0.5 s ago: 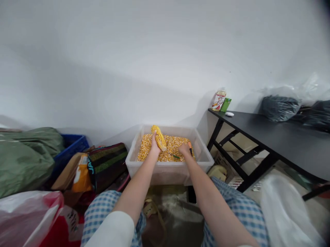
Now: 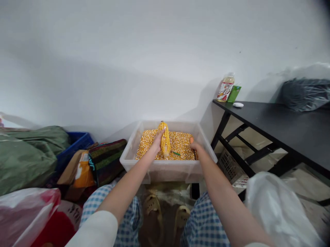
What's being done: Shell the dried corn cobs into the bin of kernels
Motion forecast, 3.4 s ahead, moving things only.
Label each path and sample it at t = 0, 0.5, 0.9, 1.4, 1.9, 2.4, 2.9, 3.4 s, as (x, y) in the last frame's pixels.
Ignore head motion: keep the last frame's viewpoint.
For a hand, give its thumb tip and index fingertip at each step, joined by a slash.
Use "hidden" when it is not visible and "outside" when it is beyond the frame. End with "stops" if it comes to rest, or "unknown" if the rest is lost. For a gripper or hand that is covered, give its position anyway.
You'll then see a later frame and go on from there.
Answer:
yellow dried corn cob: (165, 139) (162, 126) (163, 129) (161, 125) stops
orange-handled screwdriver: (193, 146) (192, 148) (180, 132) (178, 120) (180, 120) (180, 119) (174, 116) (174, 125)
left hand: (164, 129)/(168, 132) (163, 115)/(165, 120) (165, 120)/(163, 121) (165, 116)/(164, 118) (165, 115)/(163, 118) (163, 115)/(162, 118) (165, 116)/(165, 118) (165, 115)/(165, 118)

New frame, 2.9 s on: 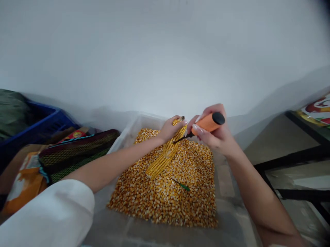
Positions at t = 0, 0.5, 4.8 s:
yellow dried corn cob: (174, 137) (175, 139) (167, 141)
orange-handled screwdriver: (201, 126) (193, 142) hidden
left hand: (185, 122)/(184, 123) (186, 123)/(184, 128) (182, 121)/(178, 130)
right hand: (195, 132)/(201, 119) (174, 141)/(180, 123) unknown

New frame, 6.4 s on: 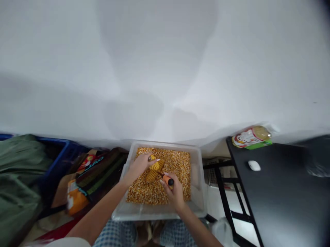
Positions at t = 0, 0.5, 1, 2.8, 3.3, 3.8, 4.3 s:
yellow dried corn cob: (155, 165) (153, 179) (153, 173) (146, 185) stops
orange-handled screwdriver: (166, 178) (167, 207) (169, 203) (156, 191) (155, 191) (159, 187) (161, 184)
left hand: (157, 159)/(153, 156) (152, 180)/(151, 180) (156, 171)/(159, 174) (139, 189)/(148, 191) unknown
right hand: (165, 183)/(166, 177) (175, 206)/(171, 209) (170, 208)/(170, 213) (158, 198)/(158, 203) (157, 194)/(160, 201) (160, 191)/(162, 197) (161, 188)/(163, 194)

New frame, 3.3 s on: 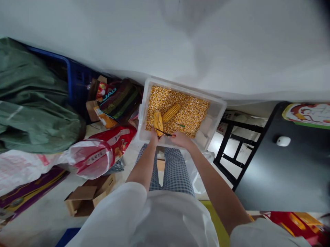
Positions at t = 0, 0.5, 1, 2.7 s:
orange-handled screwdriver: (168, 134) (171, 132) (173, 131) (173, 129)
right hand: (170, 138)/(172, 142) (173, 136)/(174, 139) (174, 134)/(175, 138) (174, 129)/(176, 134)

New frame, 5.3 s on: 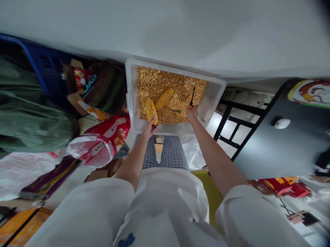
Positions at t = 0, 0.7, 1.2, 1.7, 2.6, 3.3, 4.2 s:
yellow dried corn cob: (152, 112) (155, 123) (158, 123) stops
small green-handled tool: (176, 110) hidden hidden (168, 123) (165, 122) (164, 120) hidden
left hand: (156, 117)/(156, 121) (156, 126)/(157, 132) (165, 130)/(161, 131) stops
right hand: (189, 107)/(191, 106) (178, 119)/(178, 115) (173, 118)/(175, 117) (170, 121)/(170, 124) (166, 123)/(168, 126) (163, 122)/(166, 122) (162, 120)/(163, 120)

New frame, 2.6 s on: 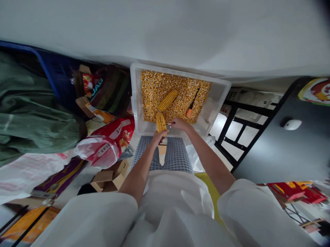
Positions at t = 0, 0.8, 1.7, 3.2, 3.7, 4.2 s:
right hand: (170, 124)/(171, 127) (167, 123)/(170, 124) (166, 121)/(167, 122) (166, 121)/(167, 122) unknown

